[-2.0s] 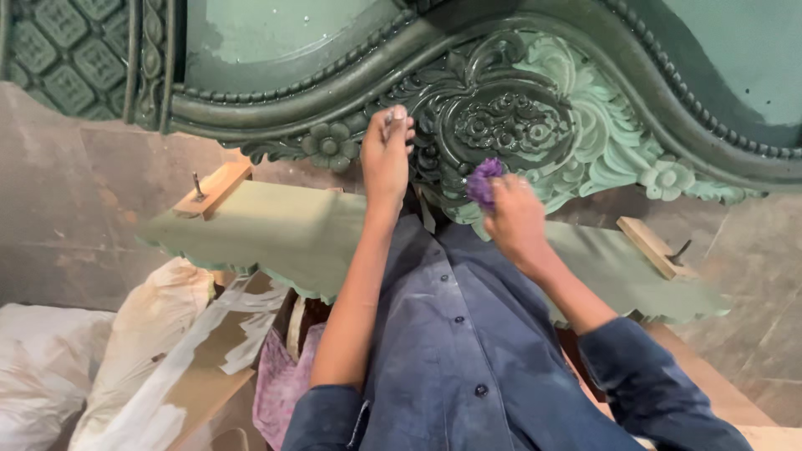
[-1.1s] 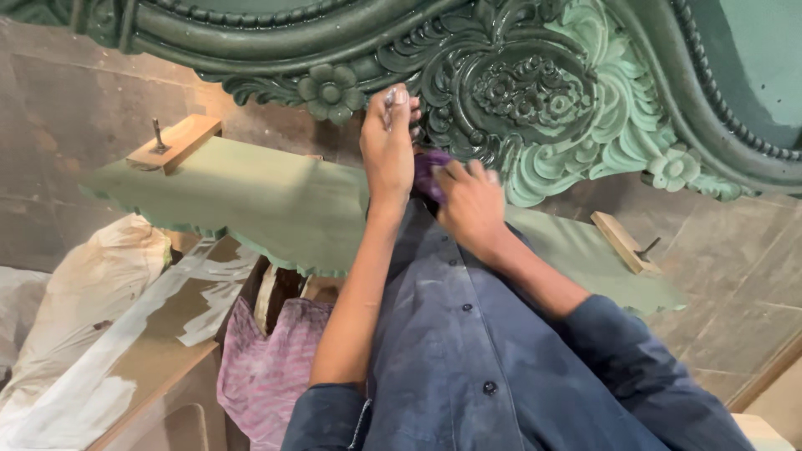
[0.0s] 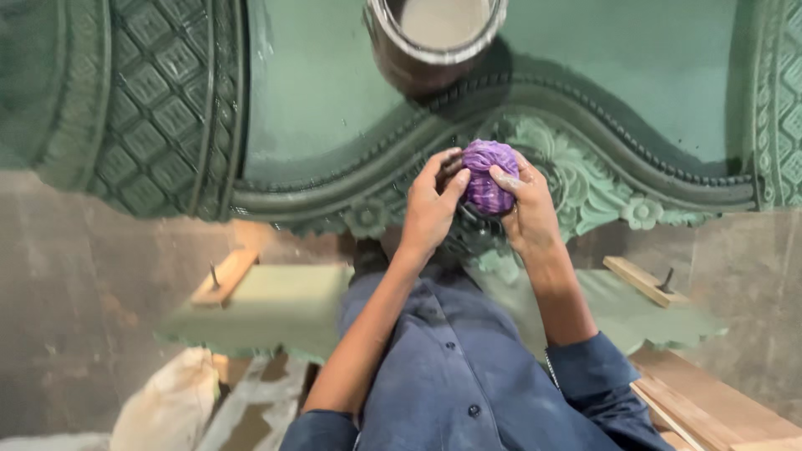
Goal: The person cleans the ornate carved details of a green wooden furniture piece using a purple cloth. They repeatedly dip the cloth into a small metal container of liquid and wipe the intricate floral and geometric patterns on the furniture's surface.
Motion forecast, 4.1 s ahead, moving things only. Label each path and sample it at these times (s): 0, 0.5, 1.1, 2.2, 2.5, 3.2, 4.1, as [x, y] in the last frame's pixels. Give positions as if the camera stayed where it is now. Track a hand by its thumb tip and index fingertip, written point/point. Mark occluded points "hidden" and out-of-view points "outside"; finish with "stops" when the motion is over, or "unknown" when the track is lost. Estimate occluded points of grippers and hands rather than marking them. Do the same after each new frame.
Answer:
small purple wadded cloth: [489, 177] [568, 106] [550, 59] [516, 70] [517, 63] [541, 46] [474, 62]
left hand: [466, 171]/[462, 149] [568, 96]/[555, 51] [545, 58]/[521, 22] [520, 57]/[513, 45] [507, 40]/[494, 35] [519, 43]/[518, 33] [453, 22]/[464, 24]
right hand: [493, 167]/[488, 144] [593, 103]/[601, 90] [586, 61]/[588, 46] [534, 40]/[527, 36] [545, 52]/[539, 37] [572, 24]/[564, 2] [483, 65]/[465, 40]

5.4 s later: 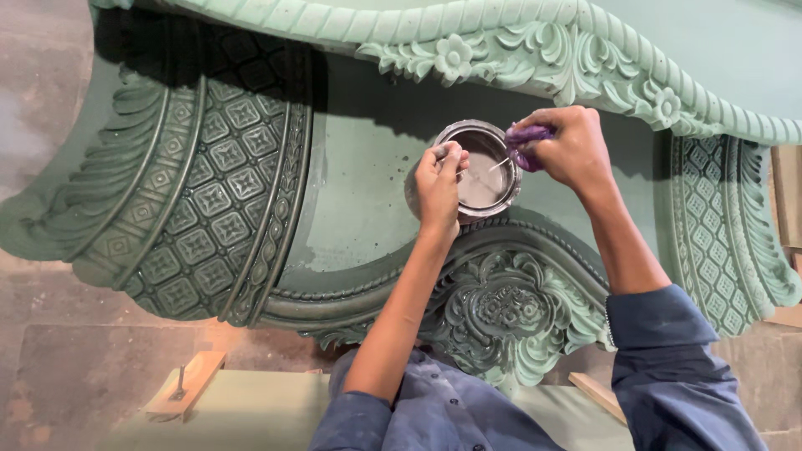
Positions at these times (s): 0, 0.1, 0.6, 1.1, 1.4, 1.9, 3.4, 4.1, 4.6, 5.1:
small purple wadded cloth: [528, 145] [521, 146] [521, 140] [555, 133] [568, 168] [531, 368] [548, 374] [557, 377] [519, 343] [533, 351]
left hand: [454, 149]/[458, 147] [454, 148]/[457, 147] [454, 150]/[459, 149] [458, 160]/[462, 159] [492, 170]/[493, 168] [511, 293]/[510, 293] [481, 318]/[482, 320] [480, 319]/[482, 319] stops
right hand: [530, 144]/[515, 125] [523, 148]/[509, 130] [521, 137]/[522, 119] [549, 132]/[556, 114] [579, 173]/[583, 153] [530, 368]/[538, 351] [544, 382]/[554, 362] [549, 386]/[559, 365] [518, 348]/[523, 337] [531, 366]/[532, 357]

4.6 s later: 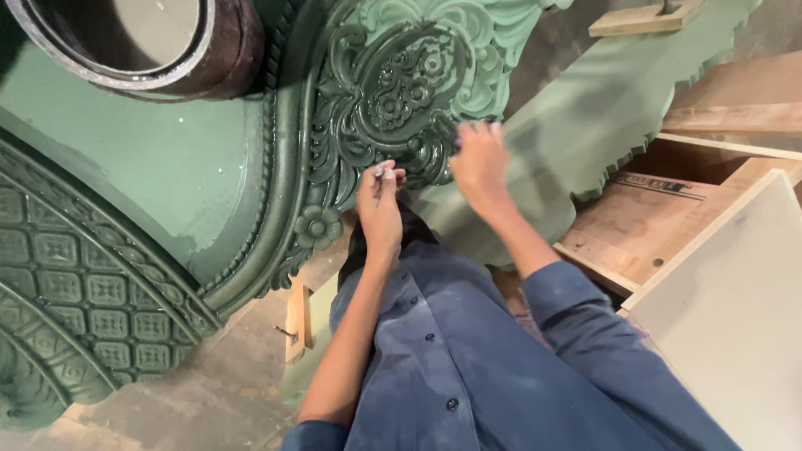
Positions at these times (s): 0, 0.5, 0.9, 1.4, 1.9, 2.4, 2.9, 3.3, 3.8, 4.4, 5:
small purple wadded cloth: [460, 140] [480, 136] [431, 103] [431, 119] [432, 124] [450, 126] [465, 162] [452, 169] [443, 171] [466, 149] [432, 152]
left hand: [388, 171]/[393, 163] [386, 169]/[391, 161] [387, 171]/[392, 162] [386, 168]/[390, 159] [390, 170]/[394, 160] [392, 168]/[395, 158] [402, 170]/[407, 162] [405, 168]/[409, 161] [406, 166]/[411, 160] [397, 170]/[403, 163] [393, 168]/[397, 159]
right hand: [463, 148]/[460, 131] [489, 154]/[482, 144] [438, 124]/[425, 100] [438, 130]/[430, 97] [442, 158]/[427, 128] [457, 143]/[451, 114] [455, 179]/[469, 145] [445, 187]/[456, 156] [441, 185]/[452, 151] [453, 172]/[451, 157] [436, 169]/[427, 148]

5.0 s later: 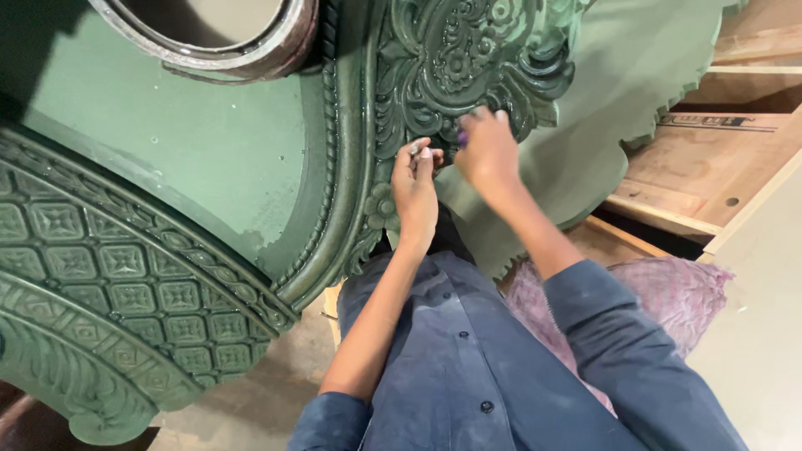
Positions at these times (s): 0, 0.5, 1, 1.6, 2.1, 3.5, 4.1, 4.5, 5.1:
small purple wadded cloth: [465, 133] [456, 123] [439, 107] [441, 98] [450, 112] [473, 56] [435, 87] [451, 50] [486, 32]
left hand: [425, 154]/[429, 144] [424, 149]/[428, 140] [423, 134]/[419, 124] [402, 128]/[399, 116] [389, 124]/[384, 111] [381, 125]/[374, 111] [398, 101]/[392, 87] [399, 93]/[392, 78] [391, 94]/[384, 80]
right hand: [470, 150]/[459, 129] [458, 135]/[447, 110] [448, 122]/[438, 95] [455, 124]/[439, 98] [465, 129]/[443, 107] [480, 85]/[461, 52] [452, 105]/[426, 86] [465, 75]/[441, 52] [496, 74]/[478, 36]

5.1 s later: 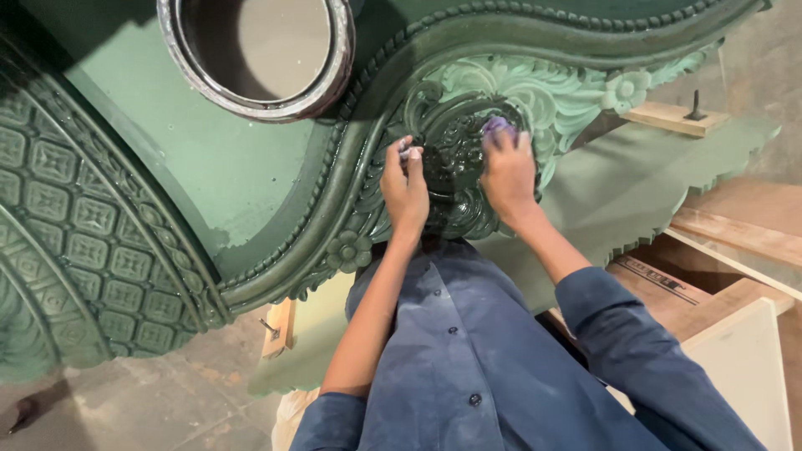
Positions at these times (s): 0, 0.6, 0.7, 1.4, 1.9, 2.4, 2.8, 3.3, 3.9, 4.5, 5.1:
small purple wadded cloth: [497, 132] [481, 135] [472, 136] [478, 117] [442, 121] [438, 140] [482, 123] [464, 123] [398, 180] [382, 203] [413, 212]
left hand: [413, 151]/[410, 139] [407, 152]/[402, 139] [405, 153]/[401, 140] [406, 155]/[401, 141] [401, 158]/[395, 143] [397, 158]/[390, 142] [393, 157]/[387, 142] [387, 162]/[379, 146] [365, 168]/[357, 155] [348, 176]/[338, 163] [351, 188]/[342, 174]
right hand: [497, 165]/[491, 133] [485, 161]/[470, 135] [481, 159]/[469, 135] [483, 138]/[470, 115] [446, 128]/[440, 114] [444, 151]/[434, 135] [482, 142]/[477, 115] [454, 157]/[449, 132] [416, 190]/[396, 173] [401, 227]/[385, 210] [428, 225]/[411, 209]

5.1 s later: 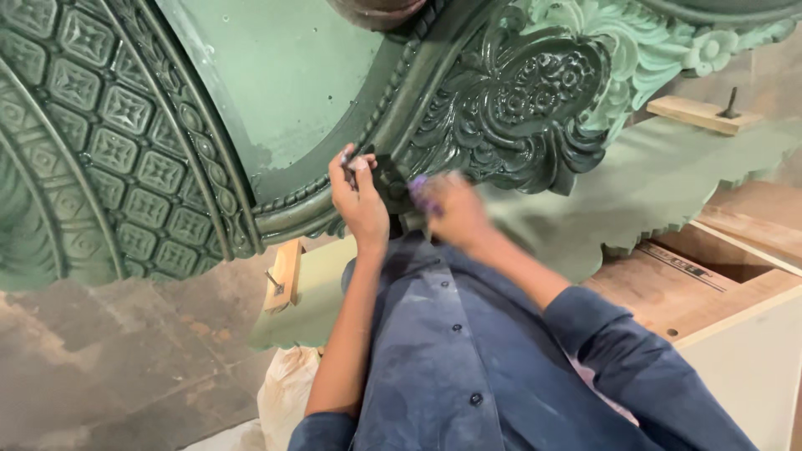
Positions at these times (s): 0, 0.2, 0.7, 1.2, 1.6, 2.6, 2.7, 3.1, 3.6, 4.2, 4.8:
small purple wadded cloth: [424, 193] [499, 81] [512, 154] [467, 131] [469, 126] [500, 158] [466, 164] [474, 187] [476, 178] [500, 206] [467, 203]
left hand: [361, 161]/[353, 145] [364, 166]/[357, 151] [365, 164]/[357, 148] [367, 167]/[359, 151] [367, 167]/[358, 150] [381, 166]/[374, 147] [385, 168]/[378, 148] [386, 168]/[380, 148] [387, 169]/[380, 148] [406, 182]/[403, 162] [436, 187]/[435, 166]
right hand: [438, 209]/[421, 190] [508, 94]/[498, 74] [510, 167]/[505, 139] [471, 150]/[468, 132] [481, 149]/[469, 121] [498, 186]/[495, 154] [473, 185]/[465, 163] [475, 206]/[477, 178] [469, 199]/[474, 172] [474, 212]/[496, 191] [464, 218]/[476, 186]

